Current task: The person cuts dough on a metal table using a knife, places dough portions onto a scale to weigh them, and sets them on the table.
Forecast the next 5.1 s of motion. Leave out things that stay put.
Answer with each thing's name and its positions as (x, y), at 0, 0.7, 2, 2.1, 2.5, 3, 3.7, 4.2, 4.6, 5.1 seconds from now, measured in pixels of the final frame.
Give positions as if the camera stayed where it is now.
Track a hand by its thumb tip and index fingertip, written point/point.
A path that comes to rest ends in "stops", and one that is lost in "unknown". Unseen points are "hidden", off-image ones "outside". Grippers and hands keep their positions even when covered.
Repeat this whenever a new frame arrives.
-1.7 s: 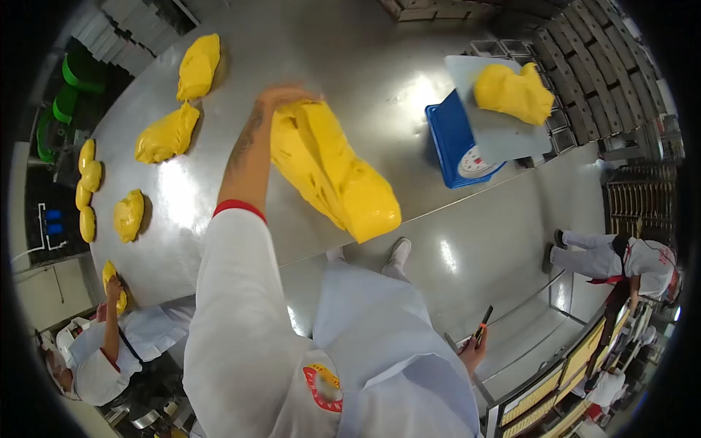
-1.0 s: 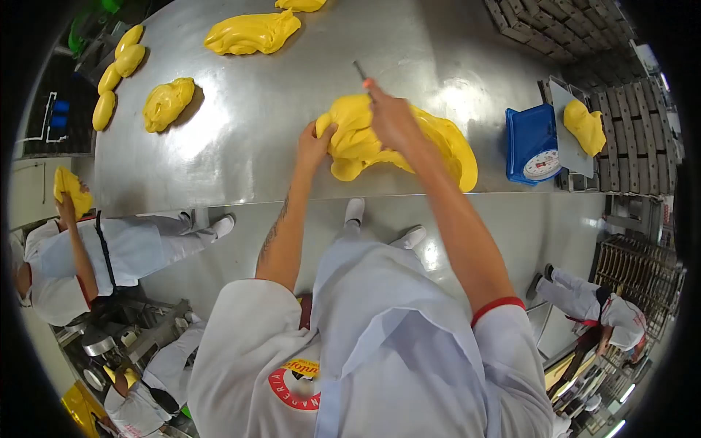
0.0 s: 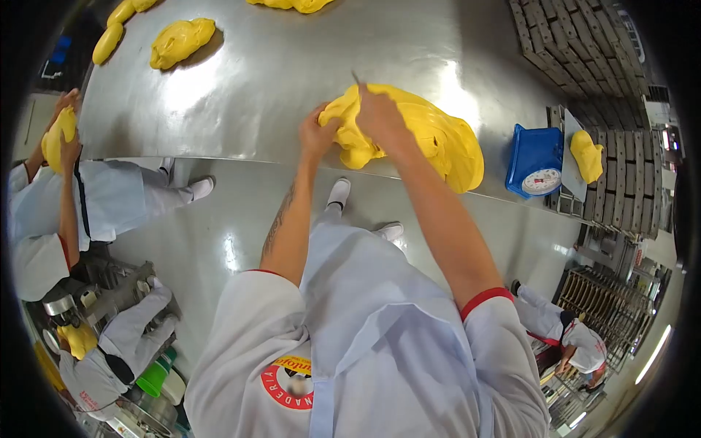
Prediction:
orange and black utility knife: (361, 85) (418, 136) (485, 289) (491, 293) (456, 339) (449, 333) (441, 324) (470, 312) (536, 192) (396, 210)
yellow dough chunk: hidden (349, 136) (414, 194) (509, 141) (618, 116) (592, 152) stops
left hand: (336, 118)/(331, 103) (352, 117)/(335, 93) (446, 221)/(432, 155) (565, 191)/(566, 137) (637, 154)/(646, 144) (594, 183)/(607, 184) (604, 170)/(612, 165) (368, 112)/(334, 103) (395, 134)/(384, 111) (333, 137)/(331, 129)
right hand: (368, 108)/(367, 82) (424, 173)/(425, 137) (481, 295)/(489, 284) (486, 299)/(495, 290) (452, 338)/(459, 337) (413, 325)/(419, 324) (439, 325)/(444, 322) (467, 316)/(472, 308) (530, 209)/(543, 184) (402, 236)/(400, 208)

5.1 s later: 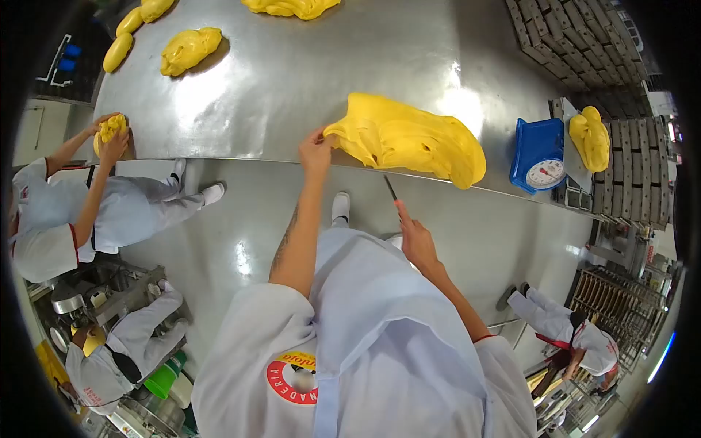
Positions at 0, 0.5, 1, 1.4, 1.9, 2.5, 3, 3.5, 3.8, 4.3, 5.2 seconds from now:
orange and black utility knife: (398, 204) (372, 157) (484, 234) (522, 287) (478, 319) (503, 282) (475, 295) (480, 295) (482, 290) (468, 312) (504, 249)
large yellow dough slab: (407, 138) (423, 141) stops
yellow dough lump: (586, 141) (586, 141) (586, 141) (586, 141) (586, 141) (586, 141) (586, 141) (586, 141) (586, 141) (597, 127) (255, 9)
small yellow dough wedge: (345, 137) (335, 147) (331, 88) (630, 140) (624, 170) hidden hidden hidden hidden hidden hidden
left hand: (334, 135)/(333, 127) (311, 148)/(308, 140) (309, 91)/(306, 66) (629, 138)/(638, 134) (623, 166)/(635, 164) (434, 160)/(428, 142) (403, 150)/(376, 133) (503, 161)/(509, 143) (601, 200)/(628, 193) (613, 132)/(617, 115) (278, 13)/outside
right hand: (405, 229)/(402, 201) (384, 182)/(372, 152) (478, 251)/(490, 232) (512, 294)/(525, 288) (474, 320)/(480, 319) (501, 285)/(505, 279) (473, 297)/(477, 292) (478, 298)/(482, 294) (481, 292)/(485, 287) (465, 312)/(469, 309) (501, 255)/(506, 247)

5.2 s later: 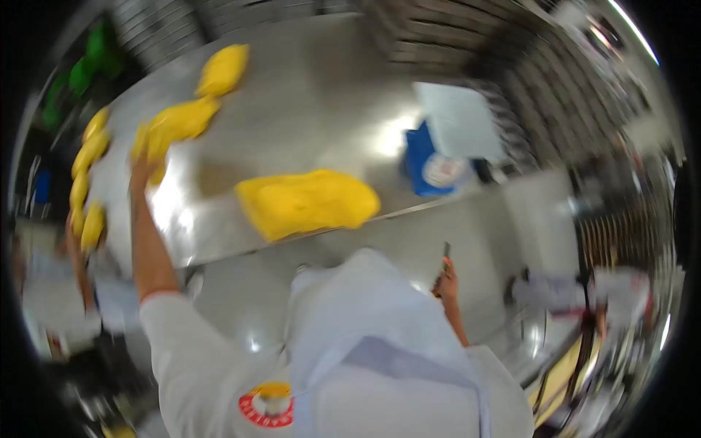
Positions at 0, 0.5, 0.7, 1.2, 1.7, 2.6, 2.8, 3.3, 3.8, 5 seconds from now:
orange and black utility knife: (445, 264) (425, 349) (418, 363) (425, 340) (427, 328) (370, 219) (375, 201) (370, 114) (300, 139) (276, 158)
large yellow dough slab: (309, 203) (309, 203) (313, 205) (314, 204) (311, 207) (297, 204) (304, 201) (308, 160) (300, 173) (318, 184)
yellow dough lump: (153, 148) (167, 166) stops
left hand: (165, 149)/(153, 128) (270, 189)/(261, 174) (281, 192)/(269, 177) (281, 193)/(268, 180) (279, 197)/(269, 182) (269, 220)/(236, 207) (282, 209)/(246, 197) (281, 148)/(248, 144) (280, 163)/(274, 143) (265, 170)/(266, 162)
right hand: (442, 272)/(447, 261) (418, 354)/(427, 345) (412, 370)/(421, 361) (421, 344)/(429, 337) (422, 335)/(430, 326) (362, 223)/(378, 206) (366, 210)/(382, 199) (367, 125)/(378, 105) (300, 156)/(307, 130) (279, 183)/(280, 159)

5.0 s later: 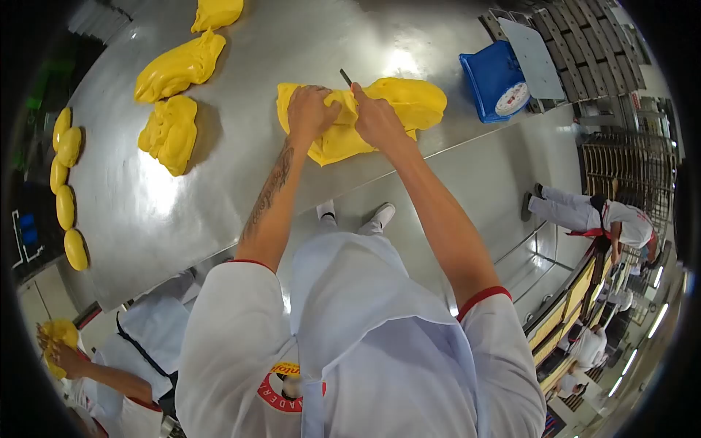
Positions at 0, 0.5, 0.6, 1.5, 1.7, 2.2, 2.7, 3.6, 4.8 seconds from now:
orange and black utility knife: (354, 87) (400, 187) (412, 204) (485, 234) (485, 243) (503, 229) (507, 243) (507, 222) (491, 226)
thick yellow dough block: (323, 126) (318, 133) (318, 134) (302, 158) (304, 165) (566, 77) (561, 72) (538, 57) (538, 57)
left hand: (336, 103)/(328, 93) (300, 112)/(301, 105) (307, 95)/(307, 87) (298, 158)/(281, 138) (297, 158)/(288, 144) (600, 69)/(588, 42) (583, 57)/(577, 51) (422, 79)/(397, 66) (427, 107)/(405, 89)
right hand: (363, 118)/(357, 87) (413, 214)/(406, 186) (422, 228)/(418, 202) (482, 249)/(487, 231) (482, 253)/(489, 240) (501, 234)/(504, 227) (505, 245)/(508, 241) (507, 224)/(507, 221) (491, 228)/(489, 226)

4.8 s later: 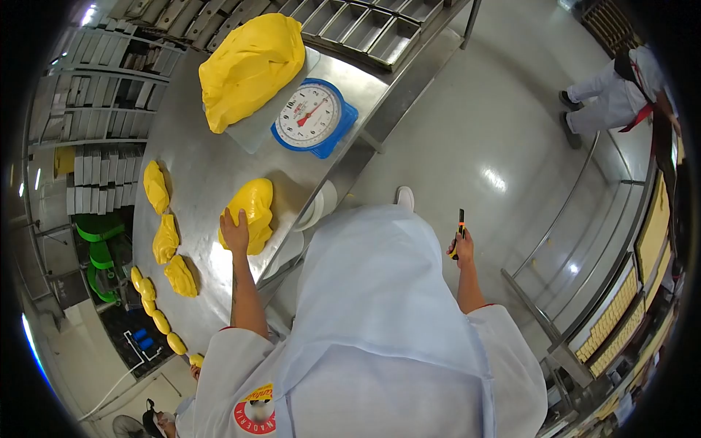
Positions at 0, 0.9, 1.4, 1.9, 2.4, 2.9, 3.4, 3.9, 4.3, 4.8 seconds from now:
orange and black utility knife: (460, 229) (458, 223) (460, 222) (468, 167) (171, 116) (170, 148) (255, 154) (442, 176) (464, 220) (465, 225)
small yellow dough scrap: hidden hidden hidden hidden (207, 125) (211, 135) (188, 170) (226, 216) hidden hidden
left hand: (241, 211)/(226, 209) (243, 214)/(227, 210) (244, 215)/(228, 211) (211, 149)/(184, 143) (210, 129)/(202, 122) (206, 139)/(205, 131) (180, 188)/(181, 177) (216, 218)/(208, 212) (236, 214)/(211, 214) (235, 216)/(216, 215)
right hand: (457, 233)/(459, 228) (455, 227)/(456, 221) (457, 226)/(457, 222) (465, 179)/(468, 168) (203, 127)/(171, 114) (201, 160)/(163, 149) (291, 171)/(245, 149) (441, 194)/(448, 169) (460, 225)/(466, 214) (462, 229)/(468, 219)

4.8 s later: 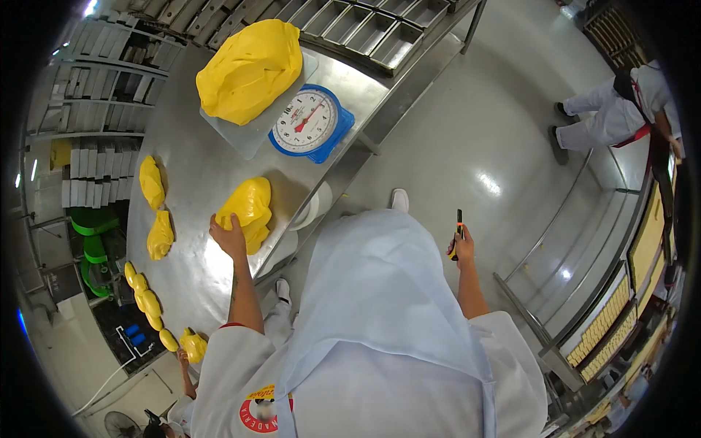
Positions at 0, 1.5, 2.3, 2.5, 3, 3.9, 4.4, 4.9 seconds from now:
orange and black utility knife: (459, 230) (457, 230) (453, 222) (451, 227) (455, 230) (216, 86) (192, 153) (277, 198)
tiny yellow dough scrap: hidden hidden hidden hidden hidden (186, 113) (175, 143) (168, 230)
right hand: (456, 234)/(463, 224) (454, 234)/(461, 224) (451, 225)/(456, 216) (449, 230)/(453, 221) (452, 232)/(457, 224) (233, 114)/(213, 70) (217, 182)/(188, 150) (284, 224)/(280, 192)

